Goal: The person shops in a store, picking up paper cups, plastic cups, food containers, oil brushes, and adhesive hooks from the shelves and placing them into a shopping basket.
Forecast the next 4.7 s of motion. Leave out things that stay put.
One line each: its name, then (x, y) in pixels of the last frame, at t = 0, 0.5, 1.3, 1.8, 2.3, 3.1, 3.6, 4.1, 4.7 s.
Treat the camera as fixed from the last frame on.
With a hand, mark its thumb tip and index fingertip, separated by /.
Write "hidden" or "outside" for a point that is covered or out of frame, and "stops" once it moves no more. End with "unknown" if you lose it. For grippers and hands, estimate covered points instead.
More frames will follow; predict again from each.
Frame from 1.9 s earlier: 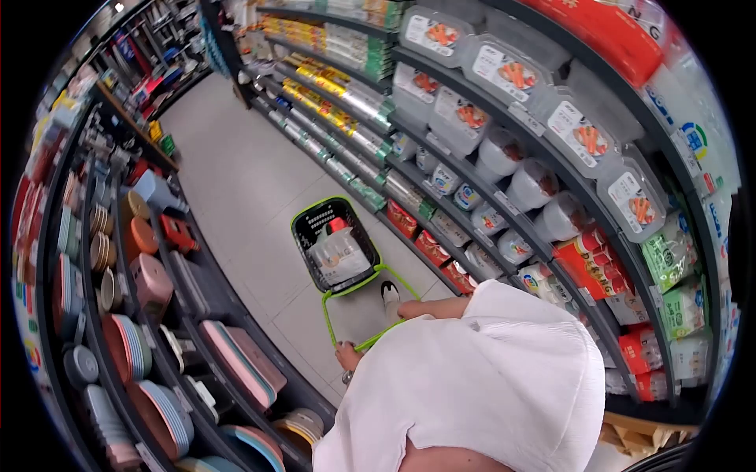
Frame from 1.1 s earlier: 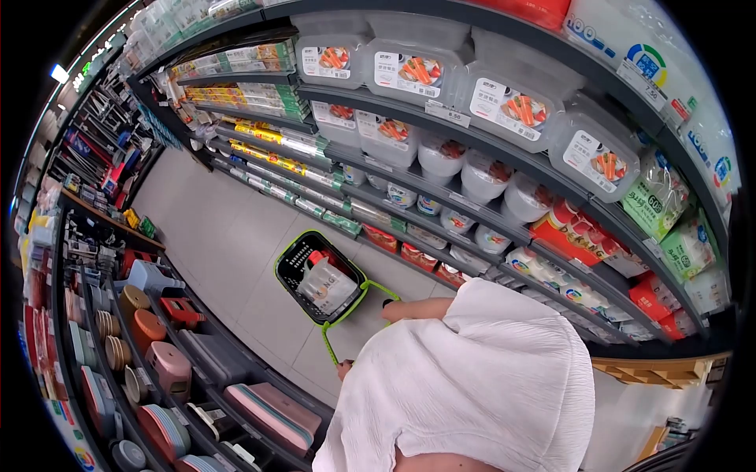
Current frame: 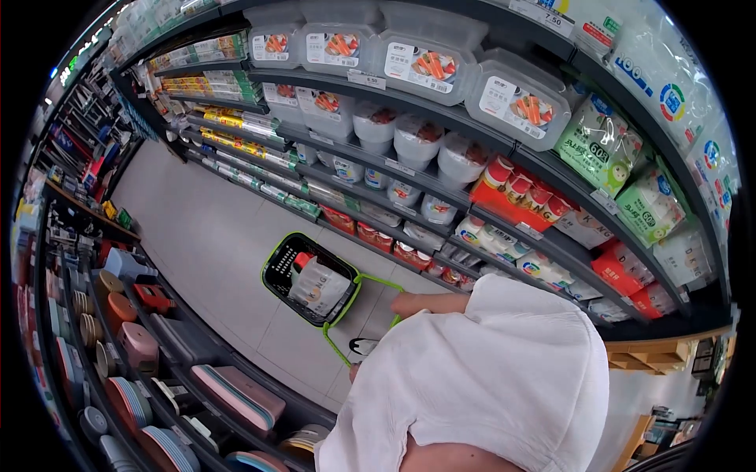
black and green wheeled shopping basket: (311, 280) (353, 274) (330, 256) (315, 255) (305, 255) (328, 224) (322, 238) stops
left hand: (370, 366)/(366, 365) (402, 369)/(398, 369) (370, 347)/(369, 347) (349, 337)/(347, 332) (341, 327)/(332, 329) (337, 298)/(336, 293) (321, 261)/(323, 259) (354, 99)/(351, 79) (404, 26)/(380, 3)
right hand: (402, 317)/(400, 313) (441, 320)/(441, 317) (417, 303)/(416, 299) (396, 288)/(394, 286) (385, 277)/(383, 272) (366, 263)/(365, 247) (372, 209)/(373, 206) (441, 82)/(446, 79) (446, 34)/(486, 39)

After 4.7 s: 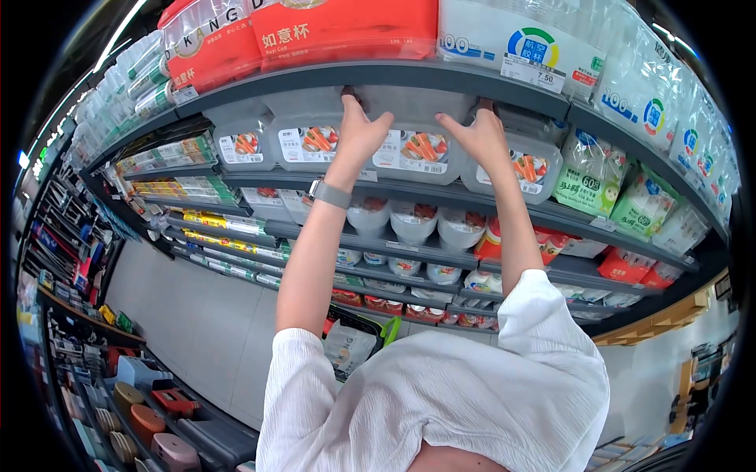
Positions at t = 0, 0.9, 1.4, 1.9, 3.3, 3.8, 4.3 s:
large pack of clear food containers: (413, 147) (346, 290) (323, 317) (312, 328) (310, 338) (313, 337) (314, 333)
left hand: (388, 113)/(354, 87) (321, 313)/(294, 299) (306, 345)/(271, 336) (274, 364)/(262, 353) (268, 379)/(261, 366) (277, 382)/(261, 366) (290, 382)/(266, 358)
right hand: (437, 117)/(473, 107) (372, 270)/(372, 255) (338, 285)/(333, 276) (325, 290)/(317, 286) (323, 299)/(315, 301) (324, 299)/(317, 301) (332, 293)/(324, 296)

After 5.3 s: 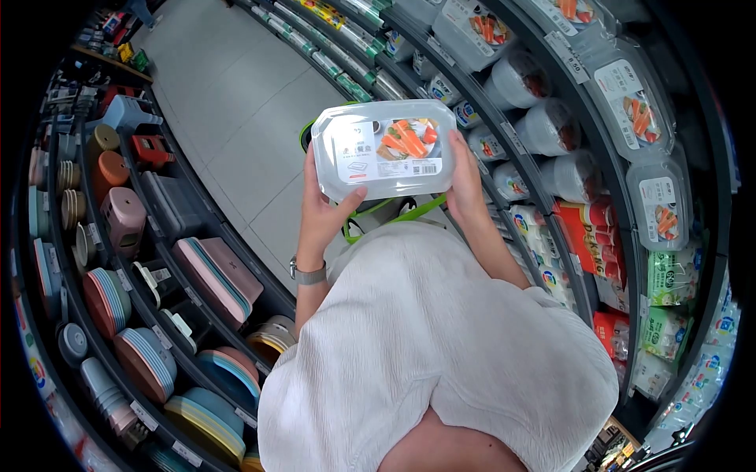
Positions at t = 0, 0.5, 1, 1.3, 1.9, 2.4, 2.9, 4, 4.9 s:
black and green wheeled shopping basket: (369, 205) (369, 205) (369, 205) (369, 205) (369, 205) (369, 205) (369, 205) (340, 135) (331, 181)
large pack of clear food containers: (384, 149) (372, 155) (371, 166) (349, 201) (342, 182) (340, 130) (328, 123) (163, 166) (163, 166)
left hand: (360, 189)/(323, 143) (323, 163)/(314, 147) (329, 181)/(316, 156) (341, 193)/(335, 191) (343, 195)/(349, 204) (333, 159)/(329, 169) (318, 146)/(312, 152) (371, 222)/(366, 242) (317, 259)/(312, 261)
right hand: (451, 134)/(437, 124) (407, 175)/(423, 138) (428, 162)/(418, 158) (415, 185)/(408, 190) (402, 192)/(411, 193) (365, 146)/(379, 145) (343, 132)/(353, 129) (411, 189)/(417, 191) (368, 243)/(374, 236)

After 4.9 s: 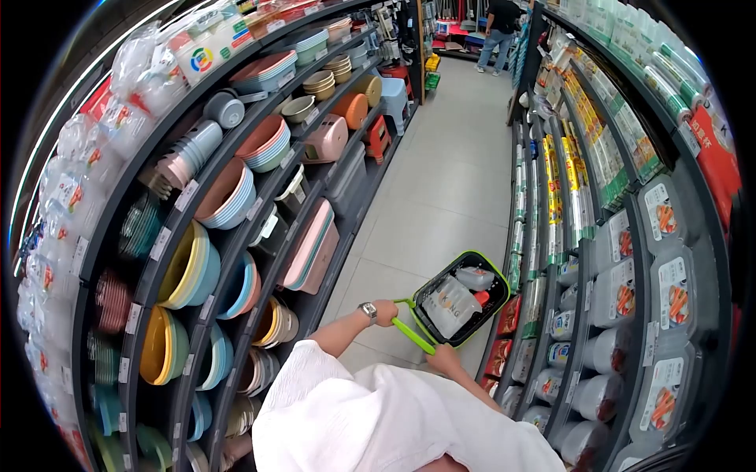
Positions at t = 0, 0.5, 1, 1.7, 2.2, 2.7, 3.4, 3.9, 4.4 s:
black and green wheeled shopping basket: (459, 299) (391, 300) (380, 296) (395, 257) (406, 248) (400, 206) (398, 196) (404, 185) (432, 168)
left hand: (393, 323)/(388, 320) (356, 379)/(352, 377) (360, 397)/(358, 397) (356, 351)/(354, 350) (381, 352)/(374, 346) (366, 300)/(365, 295) (322, 245)/(327, 239) (326, 232)/(329, 232) (347, 204)/(347, 206)
right hand: (428, 354)/(435, 355) (402, 388)/(410, 384) (413, 396)/(418, 395) (408, 357)/(414, 352) (421, 347)/(424, 344) (410, 300)/(413, 299) (348, 267)/(354, 268) (352, 256)/(361, 261) (374, 221)/(383, 227)

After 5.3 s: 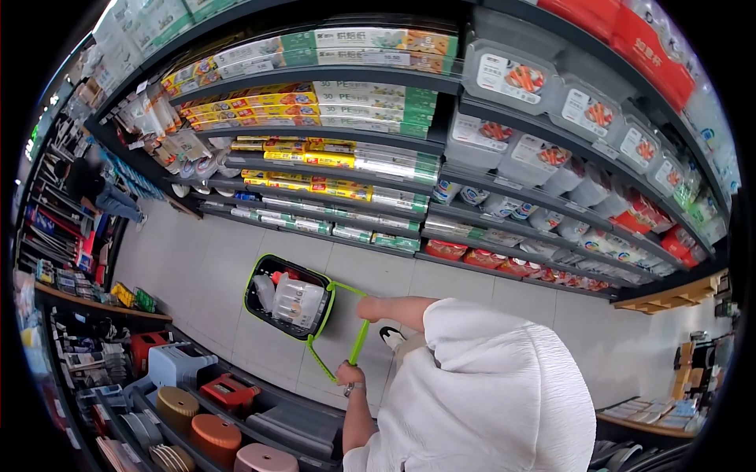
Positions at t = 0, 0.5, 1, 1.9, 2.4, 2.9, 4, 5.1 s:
black and green wheeled shopping basket: (289, 297) (374, 352) (401, 385) (454, 316) (509, 301) (561, 339) (588, 373) (561, 316)
left hand: (352, 369)/(351, 366) (387, 428)/(385, 425) (402, 445)/(398, 442) (469, 362)/(464, 364) (512, 350)/(503, 352) (534, 371)/(529, 370) (525, 422)/(523, 418) (519, 400)/(519, 395)
right hand: (372, 318)/(371, 318) (425, 392)/(424, 388) (442, 415)/(440, 411) (482, 309)/(480, 308) (522, 293)/(520, 292) (550, 317)/(547, 316) (556, 376)/(555, 369) (558, 349)/(555, 345)

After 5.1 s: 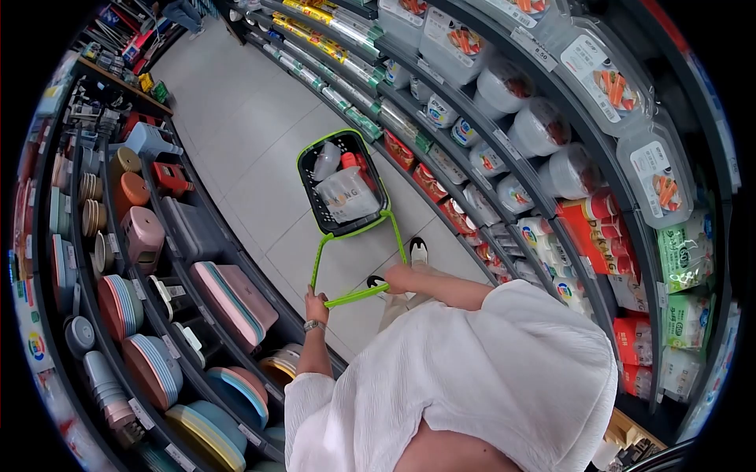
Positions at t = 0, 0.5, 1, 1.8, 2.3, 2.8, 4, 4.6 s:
black and green wheeled shopping basket: (343, 184) (367, 205) (403, 181) (446, 127) (441, 107) stops
small rectangular pack of clear food containers: (454, 41) (454, 41) (454, 41) (454, 41) (454, 41) (454, 41) (427, 149) (402, 148)
left hand: (322, 303)/(326, 298) (382, 294)/(382, 293) (398, 273)/(393, 273) (405, 250)/(399, 253) (392, 193)/(393, 190) (428, 32)/(423, 4) (415, 148)/(391, 124) (387, 167)/(364, 153)
right hand: (391, 287)/(394, 281) (452, 242)/(452, 238) (465, 223)/(464, 217) (469, 203)/(466, 195) (456, 173)/(460, 158) (474, 60)/(500, 54) (460, 132)/(466, 122) (444, 137)/(437, 119)

